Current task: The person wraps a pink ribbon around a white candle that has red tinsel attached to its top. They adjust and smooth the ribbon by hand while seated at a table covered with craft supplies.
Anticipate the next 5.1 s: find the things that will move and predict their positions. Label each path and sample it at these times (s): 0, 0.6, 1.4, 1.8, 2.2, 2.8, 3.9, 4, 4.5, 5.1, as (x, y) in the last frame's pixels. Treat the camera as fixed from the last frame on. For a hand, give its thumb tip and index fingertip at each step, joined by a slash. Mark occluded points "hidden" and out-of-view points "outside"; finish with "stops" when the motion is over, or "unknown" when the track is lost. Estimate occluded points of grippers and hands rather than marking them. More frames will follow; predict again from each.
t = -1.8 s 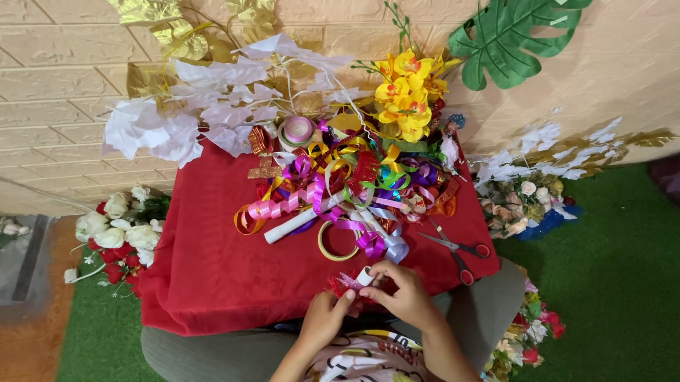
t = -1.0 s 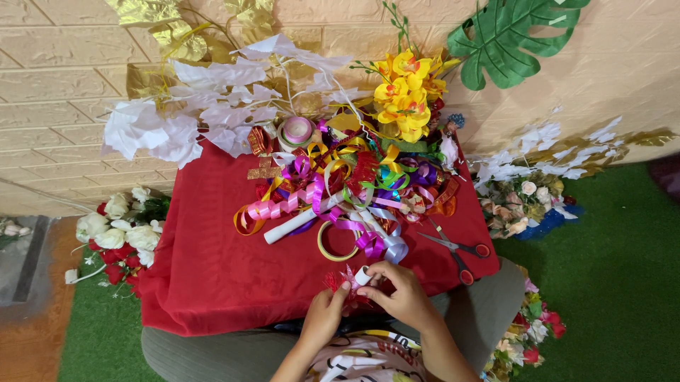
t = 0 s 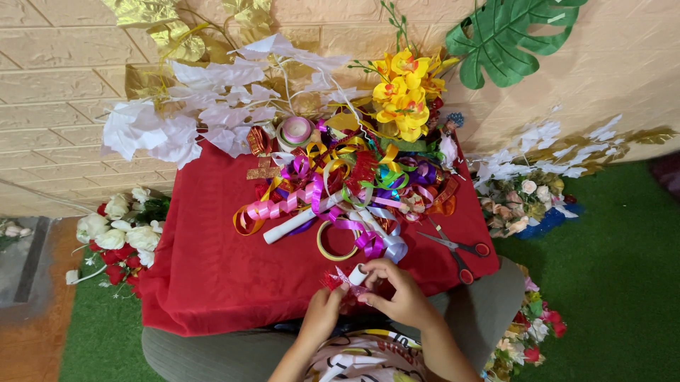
white candle with red tinsel: (342, 294) (341, 295) (338, 307) (334, 305) (338, 305) (331, 308) (324, 303) (324, 303) (320, 305) (318, 286)
sheer pink glitter ribbon: (350, 283) (342, 279) (346, 289) (346, 290) (351, 290) (360, 283) (368, 272) (380, 265) (457, 216) (431, 201)
left hand: (345, 285)/(339, 307) (340, 282)/(342, 311) (335, 282)/(347, 317) (335, 286)/(346, 314) (338, 286)/(350, 316) (355, 299)/(332, 319) (343, 299)/(336, 304) (341, 305)/(337, 301) (332, 306)/(333, 298) (321, 296)/(306, 257)
right hand: (361, 298)/(363, 271) (370, 278)/(370, 271) (363, 274)/(366, 274) (360, 282)/(357, 279) (365, 277)/(363, 271) (372, 271)/(366, 269) (374, 268)/(370, 246) (383, 263)/(383, 241) (499, 186)/(516, 180) (389, 230)/(372, 215)

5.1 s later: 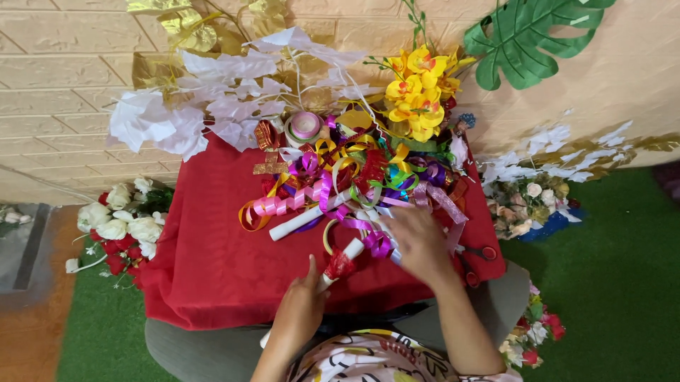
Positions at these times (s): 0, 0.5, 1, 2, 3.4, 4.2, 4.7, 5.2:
white candle with red tinsel: (322, 284) (313, 242) (342, 234) (368, 267) (309, 227) (306, 250) (291, 236) (290, 247)
left hand: (325, 295)/(311, 255) (330, 271)/(332, 238) (271, 266)/(256, 232) (348, 295)/(359, 294) (330, 265)/(331, 262) (320, 269)/(315, 246) (296, 256)/(306, 240) (290, 261)/(307, 251)
right hand: (396, 231)/(380, 216) (373, 256)/(366, 241) (382, 261)/(378, 251) (437, 230)/(476, 220) (333, 284)/(329, 271) (333, 289)/(329, 284) (324, 298)/(326, 282) (326, 298)/(327, 296)

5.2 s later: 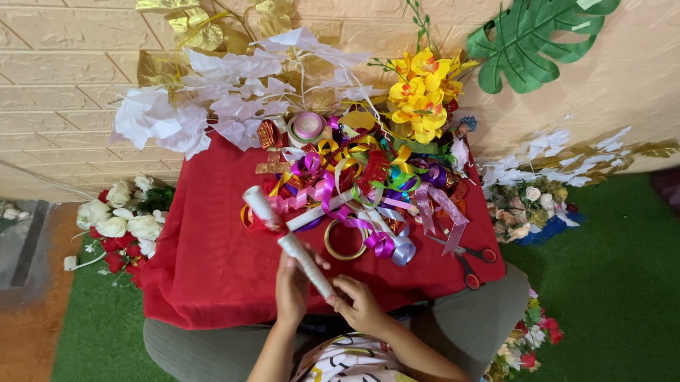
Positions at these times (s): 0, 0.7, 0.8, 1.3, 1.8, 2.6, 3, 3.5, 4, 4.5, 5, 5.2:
white candle with red tinsel: (291, 245) (288, 255) (286, 255) (304, 259) (295, 260) (271, 246) stops
pale blue satin ribbon: (401, 247) (401, 247) (401, 247) (401, 247) (401, 247) (401, 247) (401, 247) (401, 247) (401, 247) (406, 251) (428, 246) (429, 249)
left hand: (291, 259)/(308, 250) (253, 255)/(302, 262) (252, 252)/(301, 263) (267, 258)/(317, 258) (274, 258)/(309, 268) (266, 254)/(288, 244) (264, 250)/(286, 242) (265, 248)/(287, 240) (264, 247)/(287, 238) (266, 244)/(291, 245) (262, 248)/(288, 239) (263, 248)/(288, 238)
right hand: (326, 297)/(328, 295) (318, 316)/(317, 304) (318, 315)/(319, 305) (325, 304)/(310, 305) (317, 307)/(322, 315) (335, 303)/(324, 291) (338, 309)/(329, 300) (361, 298)/(351, 292) (410, 259)/(419, 240) (407, 259)/(413, 241) (443, 250)/(440, 243) (449, 250)/(442, 245)

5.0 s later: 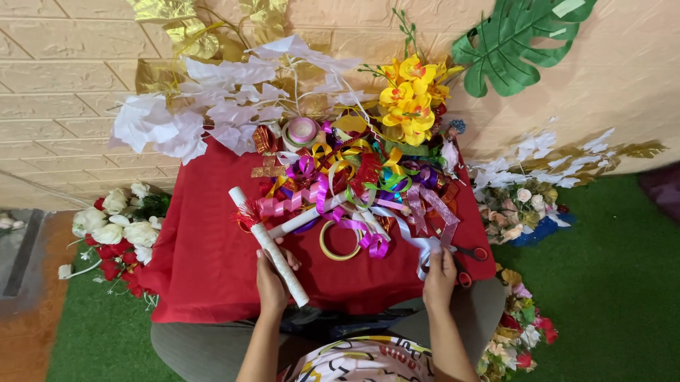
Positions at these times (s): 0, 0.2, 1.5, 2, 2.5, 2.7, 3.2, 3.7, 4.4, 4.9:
white candle with red tinsel: (269, 246) (269, 246) (271, 246) (271, 246) (271, 246) (271, 246) (274, 246) (274, 245) (271, 246) (282, 247)
sheer pink glitter ribbon: (435, 204) (435, 204) (435, 204) (435, 204) (435, 204) (435, 204) (432, 202) (442, 210) (538, 242) (435, 310)
pale blue satin ribbon: (422, 246) (422, 249) (403, 232) stops
left hand: (258, 250)/(284, 240) (259, 249)/(283, 240) (264, 249)/(285, 241) (267, 248)/(286, 240) (269, 248)/(286, 240) (270, 248)/(286, 240) (271, 248)/(288, 240) (272, 247)/(288, 240) (271, 254)/(285, 242) (294, 260)/(296, 238)
right hand: (436, 250)/(433, 244) (443, 250)/(435, 245) (398, 264)/(403, 245) (377, 262)/(377, 255) (374, 266)/(379, 256) (378, 269)/(377, 256) (424, 218)/(440, 213) (453, 206)/(453, 200) (597, 230)/(591, 236) (442, 335)/(449, 324)

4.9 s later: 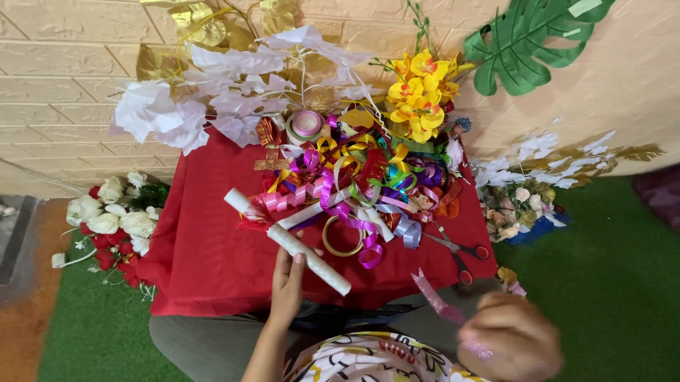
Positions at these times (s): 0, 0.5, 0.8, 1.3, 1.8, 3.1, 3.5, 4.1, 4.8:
white candle with red tinsel: (288, 242) (306, 248) (311, 253) (331, 263) (349, 278) (344, 277) (340, 275) stops
sheer pink glitter ribbon: (446, 310) (373, 338) (320, 358) (362, 282) (360, 289) (353, 270) (345, 275) (338, 282) (339, 283)
left hand: (300, 255)/(301, 233) (325, 261)/(324, 245) (331, 264)/(331, 250) (343, 274)/(347, 262) (351, 281)/(364, 284) (350, 283)/(351, 282) (341, 280)/(342, 289) (333, 278)/(342, 285) (332, 282)/(335, 292)
right hand: (453, 335)/(461, 324) outside/(329, 381) (345, 381)/(325, 374) (367, 275)/(367, 249) (360, 278)/(361, 249) (364, 274)/(369, 244) (353, 303)/(362, 248) (355, 294)/(347, 264) (355, 294)/(348, 260)

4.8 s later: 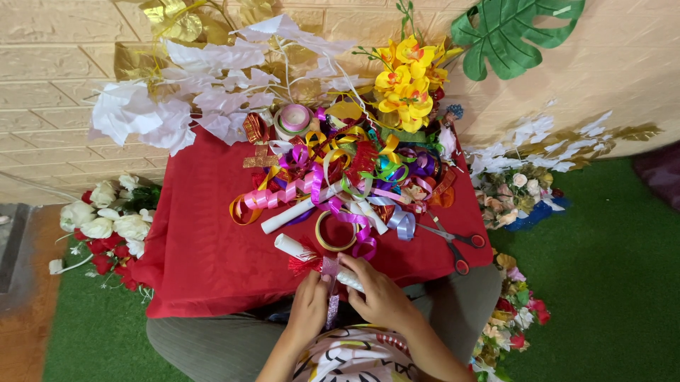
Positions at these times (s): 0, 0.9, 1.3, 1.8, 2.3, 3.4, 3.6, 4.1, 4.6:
sheer pink glitter ribbon: (331, 279) (330, 276) (333, 287) (332, 290) (331, 285) (330, 288) (329, 290) (329, 299) (327, 299)
left hand: (325, 278)/(329, 288) (322, 274)/(325, 287) (326, 274)/(331, 283) (322, 274)/(326, 289) (324, 274)/(325, 289) (324, 276)/(321, 265) (331, 269)/(333, 273) (326, 270)/(330, 267) (321, 271)/(326, 274)
right hand: (348, 290)/(340, 256) (346, 291)/(348, 273) (348, 291)/(326, 262) (348, 292)/(329, 261) (344, 293)/(333, 255) (353, 282)/(334, 261) stops

